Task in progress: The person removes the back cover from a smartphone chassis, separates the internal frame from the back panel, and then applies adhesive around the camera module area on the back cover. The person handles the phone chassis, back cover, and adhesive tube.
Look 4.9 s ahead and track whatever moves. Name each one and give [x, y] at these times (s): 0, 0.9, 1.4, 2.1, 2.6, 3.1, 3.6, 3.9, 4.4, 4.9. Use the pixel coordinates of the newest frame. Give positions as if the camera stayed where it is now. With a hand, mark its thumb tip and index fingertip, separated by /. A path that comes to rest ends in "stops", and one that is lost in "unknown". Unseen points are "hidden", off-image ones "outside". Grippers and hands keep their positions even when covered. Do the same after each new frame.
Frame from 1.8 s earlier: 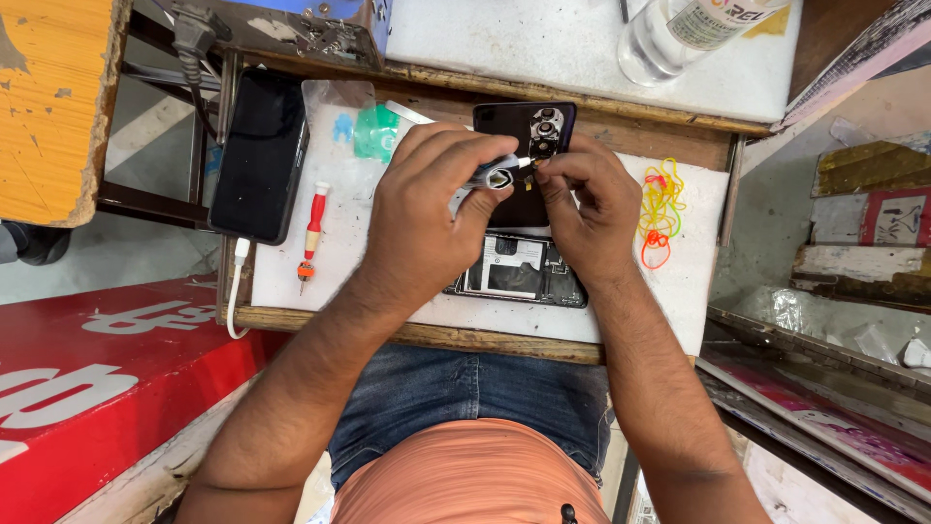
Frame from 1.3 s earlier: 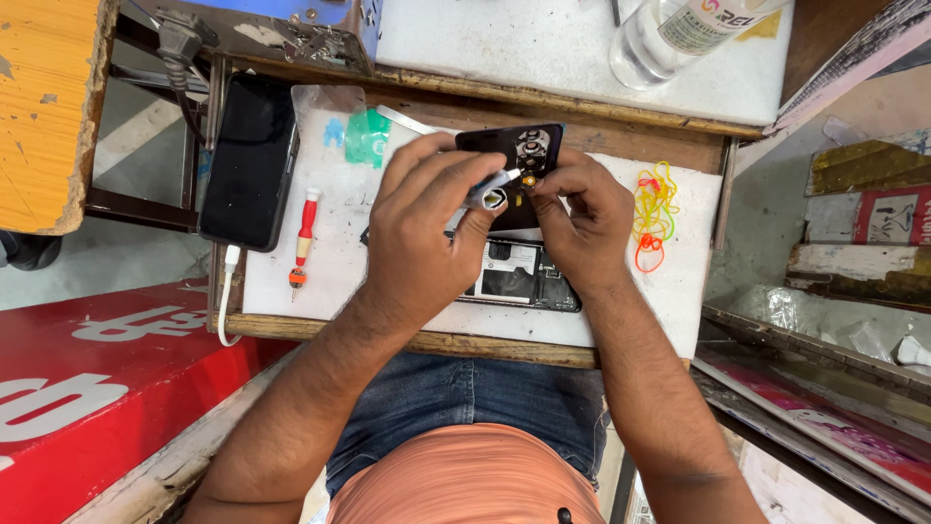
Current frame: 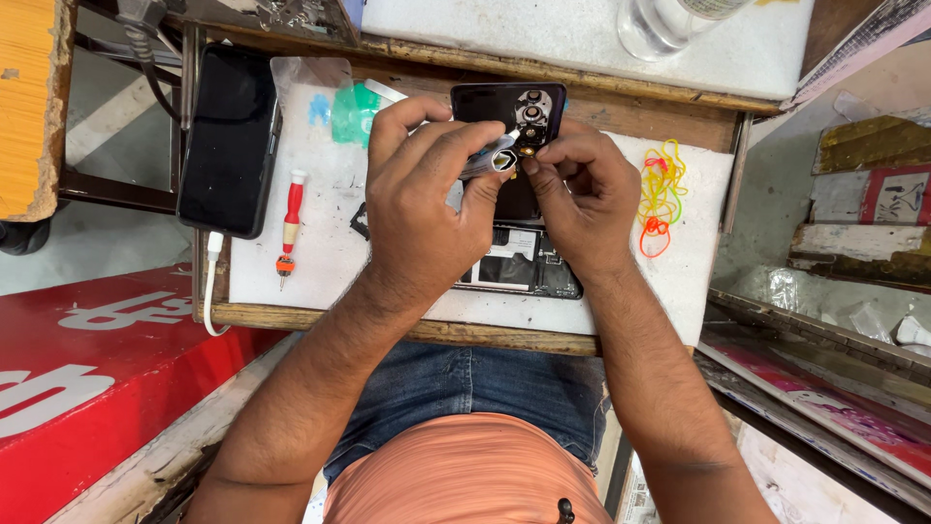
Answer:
rolled adhesive tube with white nozzle: [493, 157] [485, 170] [489, 167] [492, 165] [489, 160] [505, 161] [494, 159] [511, 162] [509, 160] [444, 153]
left hand: [505, 162]/[496, 124] [506, 182]/[501, 142] [503, 176]/[503, 146] [504, 177]/[500, 148] [504, 171]/[500, 142] [523, 173]/[516, 142] [512, 170]/[506, 140] [527, 173]/[519, 142] [525, 173]/[518, 144] [476, 170]/[460, 137]

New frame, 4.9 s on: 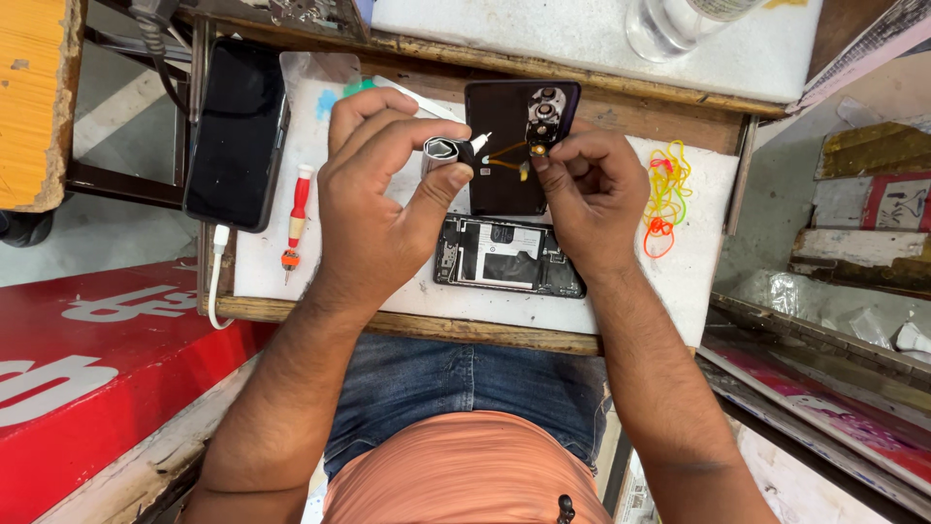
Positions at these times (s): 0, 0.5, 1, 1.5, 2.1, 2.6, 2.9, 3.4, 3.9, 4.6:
rolled adhesive tube with white nozzle: [451, 150] [494, 144] [492, 143] [494, 141] [491, 135] [499, 122] [522, 125] [529, 143] [496, 128] [510, 139]
left hand: [482, 168]/[466, 134] [512, 156]/[502, 126] [510, 155]/[499, 128] [512, 149]/[499, 124] [510, 142]/[498, 119] [515, 129]/[505, 106] [531, 130]/[527, 101] [535, 147]/[534, 125] [522, 144]/[509, 109] [522, 155]/[513, 108]

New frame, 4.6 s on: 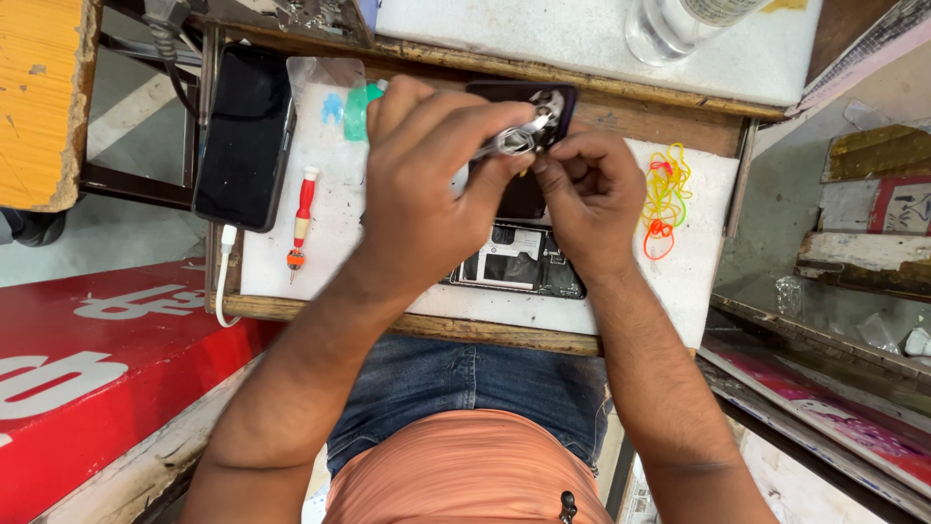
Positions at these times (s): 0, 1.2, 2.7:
black phone back cover: [516, 150] [533, 137] [541, 129]
left hand: [523, 157]/[514, 111] [382, 218]/[375, 202] [537, 89]/[532, 74]
right hand: [541, 160]/[564, 149] [552, 144]/[611, 76] [564, 118]/[580, 83]

